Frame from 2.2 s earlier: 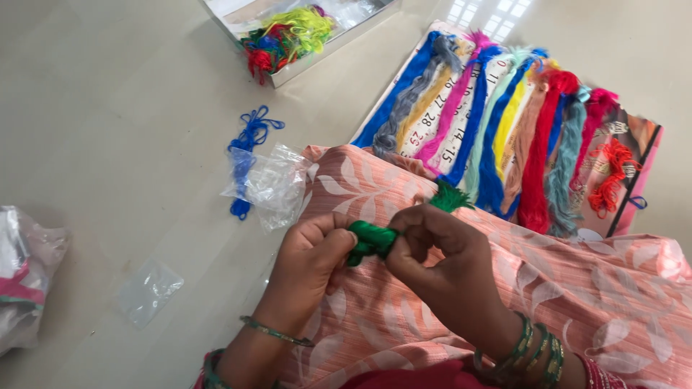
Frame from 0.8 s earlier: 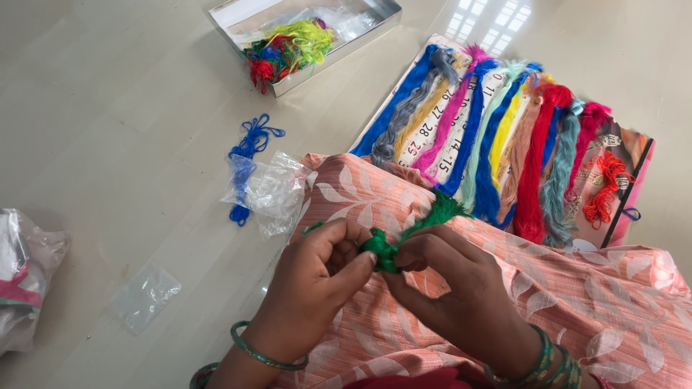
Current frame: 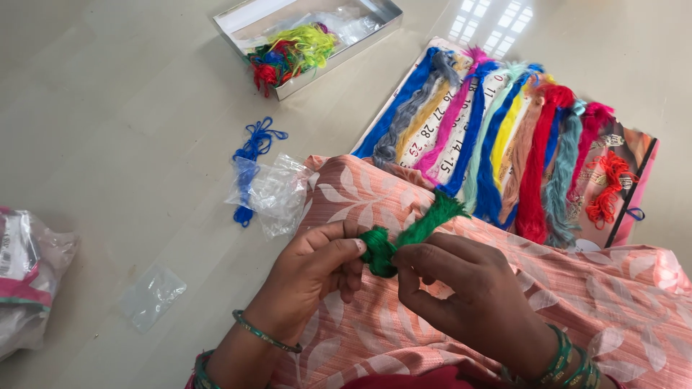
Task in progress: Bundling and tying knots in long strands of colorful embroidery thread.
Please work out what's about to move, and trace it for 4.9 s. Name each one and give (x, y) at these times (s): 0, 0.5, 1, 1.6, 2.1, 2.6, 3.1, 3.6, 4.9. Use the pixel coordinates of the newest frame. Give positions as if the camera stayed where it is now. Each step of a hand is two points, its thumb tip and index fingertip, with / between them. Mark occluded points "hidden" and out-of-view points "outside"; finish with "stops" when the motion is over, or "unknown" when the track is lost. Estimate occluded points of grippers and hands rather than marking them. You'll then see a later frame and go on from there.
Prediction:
left hand: (354, 241)/(372, 238) (368, 255)/(376, 250) (361, 240)/(375, 240) (351, 229)/(363, 238) (355, 235)/(364, 241) (360, 252)/(357, 223) (363, 245)/(372, 247) (356, 237)/(367, 225) (407, 257)/(414, 234)
right hand: (401, 280)/(398, 262) (398, 275)/(398, 250) (401, 283)/(399, 259) (397, 288)/(398, 265) (394, 284)/(396, 261) (412, 261)/(414, 239) (416, 260)/(415, 243) (422, 267)/(411, 239) (404, 265)/(384, 205)

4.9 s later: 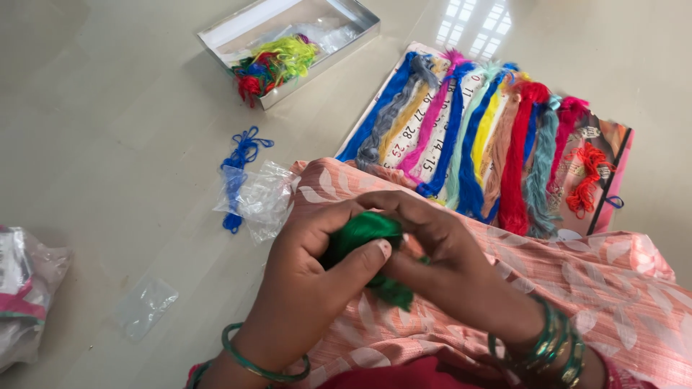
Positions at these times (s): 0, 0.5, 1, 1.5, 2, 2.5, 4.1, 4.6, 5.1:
dark green thread skein: (365, 240) (400, 199) (405, 191) (406, 228) (417, 267) (396, 227) (534, 69) (516, 66) (402, 74)
left hand: (382, 252)/(388, 230) (353, 204)/(355, 191) (318, 183)/(342, 177) (307, 218)/(317, 215) (308, 264)/(305, 220) (264, 176)/(266, 179) (543, 10)/outside unknown
right hand: (381, 261)/(361, 205) (497, 233)/(433, 215) (532, 228)/(501, 229) (528, 250)/(507, 242) (527, 257)/(517, 252) (500, 243)/(492, 238) (522, 64)/(514, 70) (563, 166)/(565, 193) (563, 180)/(552, 186)

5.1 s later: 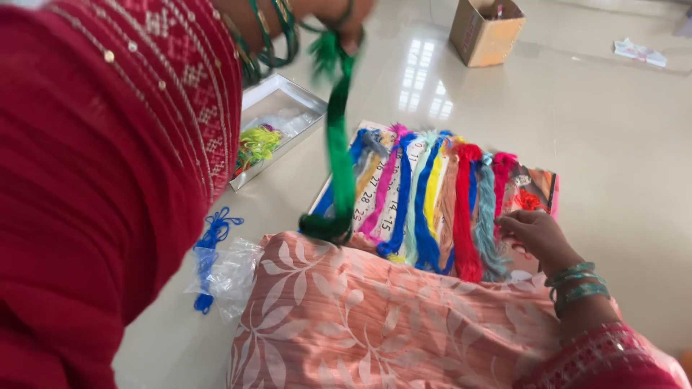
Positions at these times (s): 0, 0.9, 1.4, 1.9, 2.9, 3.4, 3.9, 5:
dark green thread skein: (341, 151) (468, 114) (547, 107) (554, 113) (432, 144) (387, 179) (377, 201) (375, 201)
left hand: (395, 55)/(390, 34) (505, 156)/(501, 110) (445, 233)/(449, 236) (454, 261)/(430, 212) (431, 212)/(434, 223) (382, 234)/(378, 236) (376, 245)/(371, 249) unknown
right hand: (505, 219)/(499, 225) (513, 66)/(492, 95) unknown

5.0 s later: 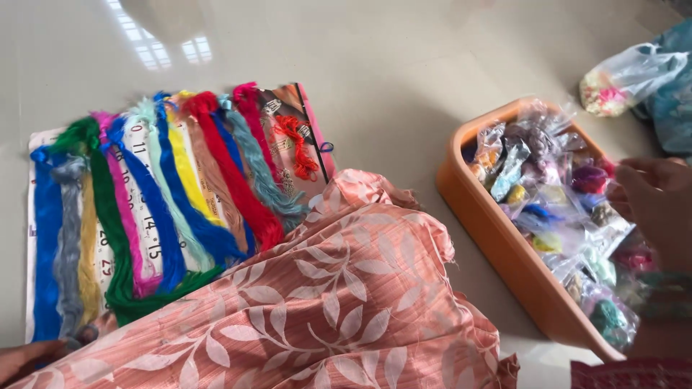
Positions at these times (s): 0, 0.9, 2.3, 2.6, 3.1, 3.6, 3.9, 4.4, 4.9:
teal thread skein: (509, 170) (509, 170) (509, 170) (509, 170) (534, 142) (182, 296) (180, 321) (192, 337) (204, 332)
small clear plastic packet: (511, 165) (511, 165) (511, 165) (511, 165) (538, 131) (173, 292) (153, 330) (156, 362) (141, 383)
right hand: (626, 182)/(624, 187) (455, 209)/(452, 205) (564, 191)/(564, 193) (511, 196)/(505, 185) (529, 145)/(524, 143) (228, 266)/(215, 231) (203, 313)/(201, 303) (220, 324)/(201, 339) (230, 313)/(225, 296)

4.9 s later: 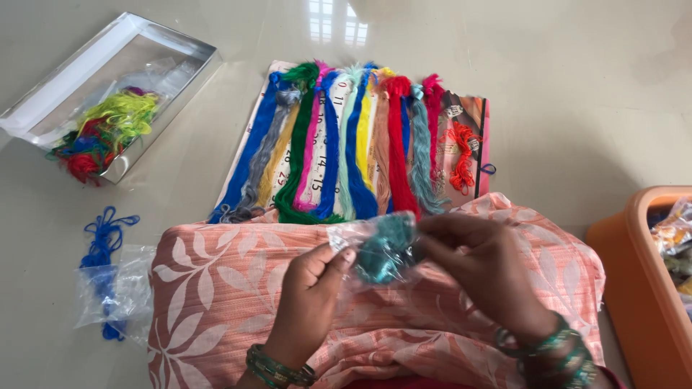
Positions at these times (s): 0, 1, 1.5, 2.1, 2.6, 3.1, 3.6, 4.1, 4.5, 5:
teal thread skein: (385, 251) (378, 162) (348, 186) (359, 179) (362, 192) (369, 188) (379, 177) (482, 193) (499, 277) (440, 263)
small clear plastic packet: (365, 254) (355, 294) stops
left hand: (351, 253)/(367, 256) (362, 179)/(355, 159) (346, 168)/(339, 145) (334, 177)/(328, 160) (340, 174)/(348, 160) (324, 172)/(327, 180) (335, 178)/(334, 176) (333, 176)/(334, 192) (374, 234)/(368, 252) (383, 239)/(386, 250)
right hand: (425, 242)/(422, 228) (420, 133)/(405, 137) (367, 186)/(364, 133) (387, 168)/(373, 159) (382, 187)/(365, 176) (401, 181)/(380, 184) (427, 157)/(409, 162) (589, 199)/(569, 186) (647, 289)/(646, 276) (478, 269)/(467, 222)

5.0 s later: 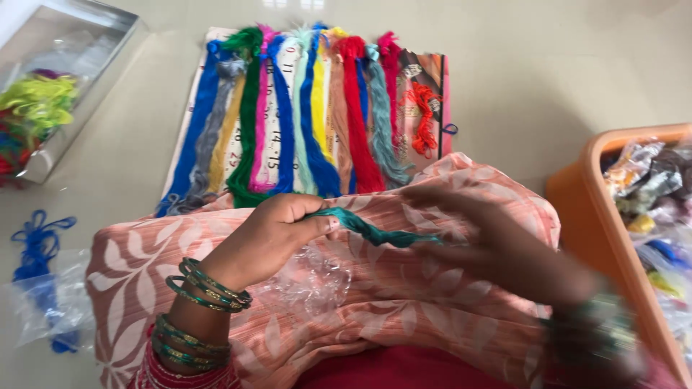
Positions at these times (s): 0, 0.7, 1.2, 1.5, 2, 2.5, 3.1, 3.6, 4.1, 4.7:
teal thread skein: (395, 237) (389, 203) (426, 218) (432, 222) (404, 225) (380, 229) (379, 236) (425, 230) (414, 242) (360, 204)
left hand: (330, 221)/(335, 232) (310, 206)/(322, 237) (338, 190)/(334, 159) (316, 181)/(310, 152) (300, 182)/(297, 155) (274, 175)/(268, 150) (280, 179)/(267, 140) (305, 188)/(300, 156) (316, 189)/(314, 159) (258, 161)/(236, 137)
right hand: (426, 242)/(413, 194) (407, 212)/(398, 229) (505, 253)/(485, 229) (576, 222)/(550, 235) outside (648, 204)/(626, 192) (446, 295)/(442, 253) (543, 264)/(540, 251) (469, 247)/(457, 216) (352, 215)/(352, 200)

